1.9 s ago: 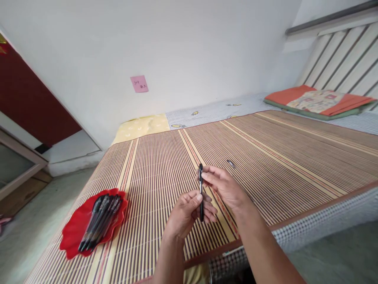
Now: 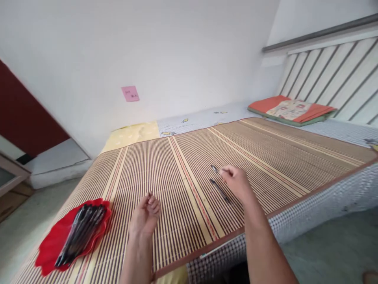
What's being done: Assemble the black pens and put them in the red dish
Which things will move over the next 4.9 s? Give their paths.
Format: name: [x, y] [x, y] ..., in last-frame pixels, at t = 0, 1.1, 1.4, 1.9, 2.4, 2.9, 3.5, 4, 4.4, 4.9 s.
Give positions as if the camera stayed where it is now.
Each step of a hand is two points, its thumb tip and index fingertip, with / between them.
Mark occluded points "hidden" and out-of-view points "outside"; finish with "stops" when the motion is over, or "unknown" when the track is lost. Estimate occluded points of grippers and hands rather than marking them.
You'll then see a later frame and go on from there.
black pen barrel: [220, 190] [198, 189] [181, 193] [169, 204] [170, 201] [178, 202] [178, 202] [179, 205] stops
thin pen ink refill: hidden hidden hidden [200, 189] [182, 183] [191, 189] [191, 190] [199, 173] [197, 176] [195, 180]
left hand: [148, 194]/[148, 195] [171, 193]/[172, 198] [176, 192]/[179, 194] [172, 191]/[177, 194] [184, 196]/[183, 196] [191, 203]/[189, 203] [186, 199]/[190, 202] [182, 195]/[189, 198] [183, 196]/[189, 200] [186, 199]/[192, 200]
right hand: [222, 172]/[220, 174] [203, 195]/[204, 196] [189, 199]/[190, 201] [207, 195]/[208, 195] [180, 189]/[183, 191] [191, 173]/[190, 175] [192, 173]/[189, 176] [212, 159]/[209, 162] [207, 161]/[205, 163] [203, 166]/[198, 166]

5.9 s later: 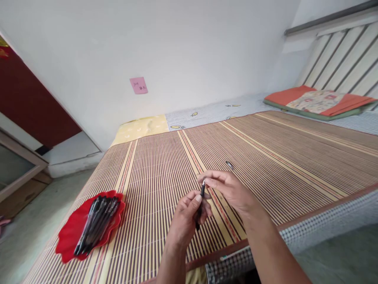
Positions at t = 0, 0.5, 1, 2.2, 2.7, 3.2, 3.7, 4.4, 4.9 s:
black pen barrel: [200, 206] [200, 209] [201, 208] [192, 201] [189, 201] [195, 196] [198, 194] [195, 196] [191, 198]
clear and black pen cap: [230, 165] [230, 165] [230, 165] [230, 165] [219, 176] [235, 157] [205, 169] [193, 182] [181, 190]
left hand: [203, 193]/[209, 199] [203, 193]/[208, 198] [203, 194]/[206, 199] [197, 189]/[193, 194] [192, 187]/[189, 193] [199, 190]/[200, 194] [201, 190]/[204, 193] [200, 191]/[196, 192] [195, 192]/[191, 199]
right hand: [203, 178]/[200, 182] [199, 181]/[201, 185] [200, 179]/[202, 183] [214, 168]/[212, 167] [221, 178]/[219, 177] [233, 155]/[233, 156] [204, 167]/[204, 168] [195, 180]/[198, 183] [187, 187]/[192, 189]

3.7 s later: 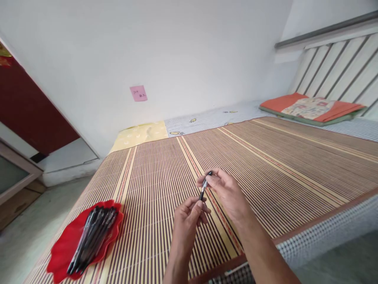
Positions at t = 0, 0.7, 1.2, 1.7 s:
black pen barrel: [199, 203] [197, 205] [192, 207] hidden
clear and black pen cap: [207, 178] [194, 192] [181, 202] hidden
left hand: [203, 199]/[206, 202] [201, 200]/[197, 201] [196, 201]/[193, 209] unknown
right hand: [205, 175]/[205, 175] [196, 188]/[199, 191] [189, 195]/[193, 198] [179, 195]/[182, 191]

